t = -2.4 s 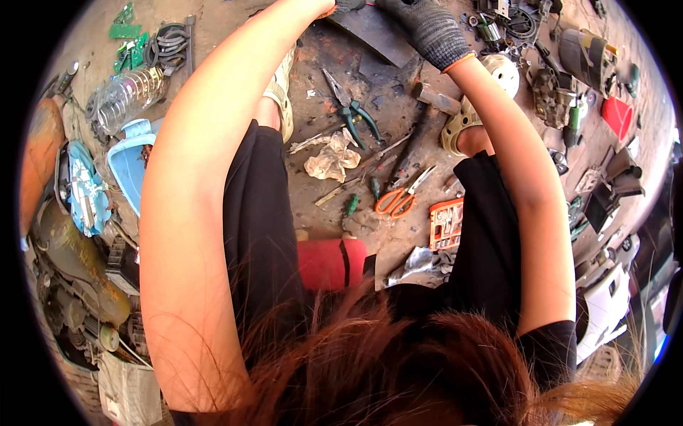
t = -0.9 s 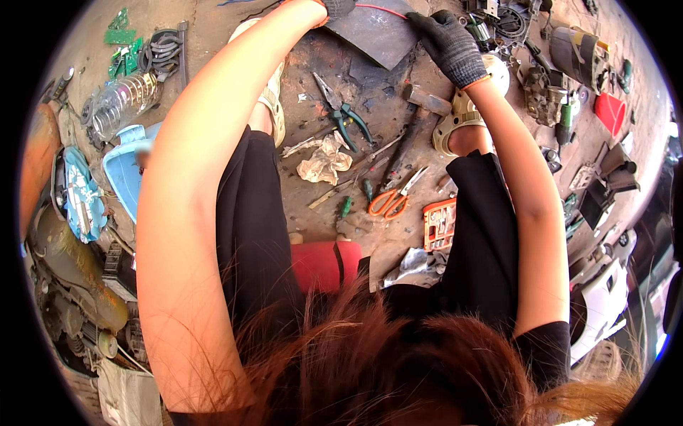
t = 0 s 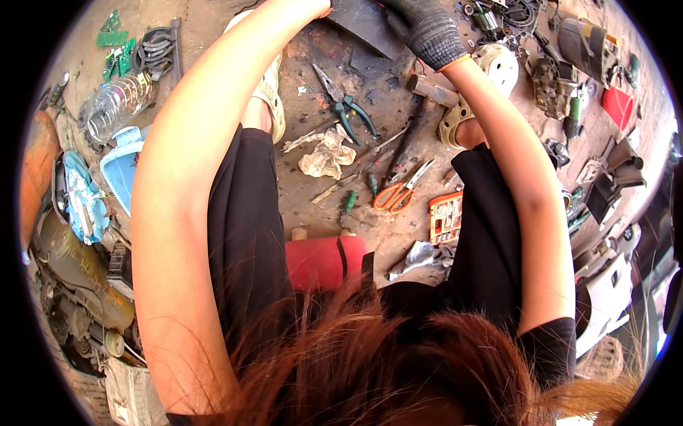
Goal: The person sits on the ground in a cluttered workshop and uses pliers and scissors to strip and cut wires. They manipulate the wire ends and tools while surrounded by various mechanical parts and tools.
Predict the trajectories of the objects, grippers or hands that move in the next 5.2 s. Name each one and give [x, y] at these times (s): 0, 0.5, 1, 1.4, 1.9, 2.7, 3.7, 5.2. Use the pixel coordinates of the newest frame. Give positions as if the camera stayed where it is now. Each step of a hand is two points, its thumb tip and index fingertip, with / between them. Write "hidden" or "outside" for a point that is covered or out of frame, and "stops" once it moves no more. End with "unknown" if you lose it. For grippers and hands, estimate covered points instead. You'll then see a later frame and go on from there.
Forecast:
right hand: [394, 15]/outside [390, 14]/outside [393, 12]/outside [394, 16]/[383, 0] [396, 17]/outside [396, 12]/outside [404, 23]/[398, 0] [397, 21]/outside

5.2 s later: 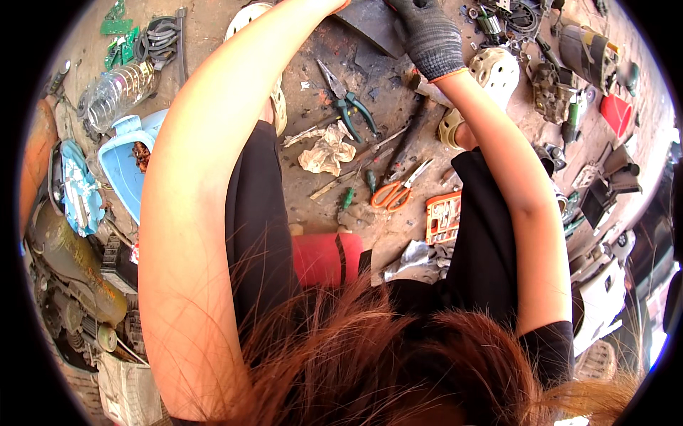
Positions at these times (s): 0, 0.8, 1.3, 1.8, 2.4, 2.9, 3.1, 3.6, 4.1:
right hand: [403, 21]/outside [411, 18]/[398, 3] [410, 22]/[400, 4] [395, 8]/outside [395, 10]/outside [392, 14]/outside [394, 16]/outside [394, 4]/outside [404, 13]/outside

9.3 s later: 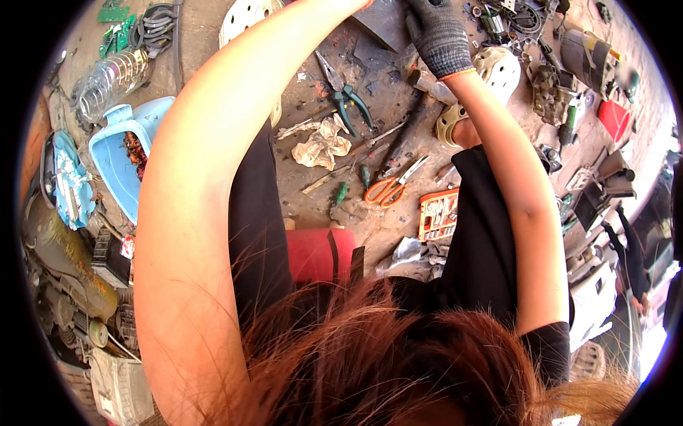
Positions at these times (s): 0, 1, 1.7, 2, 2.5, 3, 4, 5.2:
right hand: [412, 14]/outside [418, 12]/outside [422, 17]/outside [424, 20]/[411, 1] [428, 21]/[415, 1] [432, 21]/[419, 4] [432, 19]/[420, 5] [425, 29]/[423, 10]

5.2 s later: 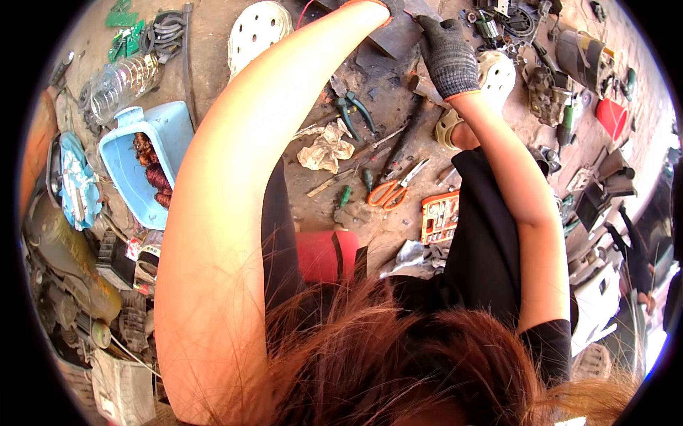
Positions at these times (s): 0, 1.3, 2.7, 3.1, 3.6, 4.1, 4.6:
thin red wire: [407, 13] [330, 12] outside outside outside outside outside
left hand: outside [316, 27]/[315, 10] outside outside outside outside outside
right hand: [422, 36]/[420, 18] [344, 20]/outside outside outside outside outside outside

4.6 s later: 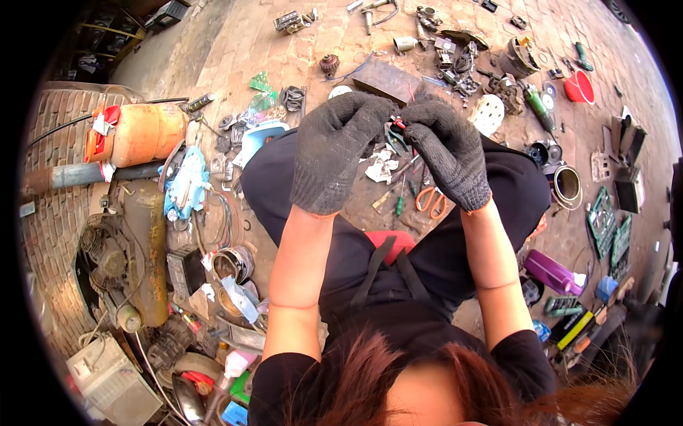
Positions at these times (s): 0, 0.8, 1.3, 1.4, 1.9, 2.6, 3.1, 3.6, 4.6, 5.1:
thin red wire: [399, 125] [369, 98] [376, 111] [382, 107] [388, 107] [397, 98] [401, 104] [399, 104] [404, 106] [410, 106]
orange-handled scissors: [432, 196] [432, 196] [437, 194] [443, 194] [446, 193] [424, 168] [415, 175] [413, 174] [428, 178] [406, 164]
left hand: [380, 103]/[387, 108] [361, 81]/[367, 90] [360, 95]/[367, 97] [367, 92]/[374, 96] [382, 88]/[387, 98] [390, 81]/[397, 89] [393, 85]/[401, 92] [394, 85]/[401, 93] [397, 89]/[404, 92] [404, 89]/[411, 96]
right hand: [407, 129]/[402, 118] [433, 180]/[441, 187] [432, 199]/[441, 204] [433, 201]/[445, 203] [433, 198]/[444, 195] [458, 186]/[432, 182] [447, 190]/[425, 180] [454, 183]/[421, 195] [451, 194]/[432, 189] [447, 187]/[417, 182]

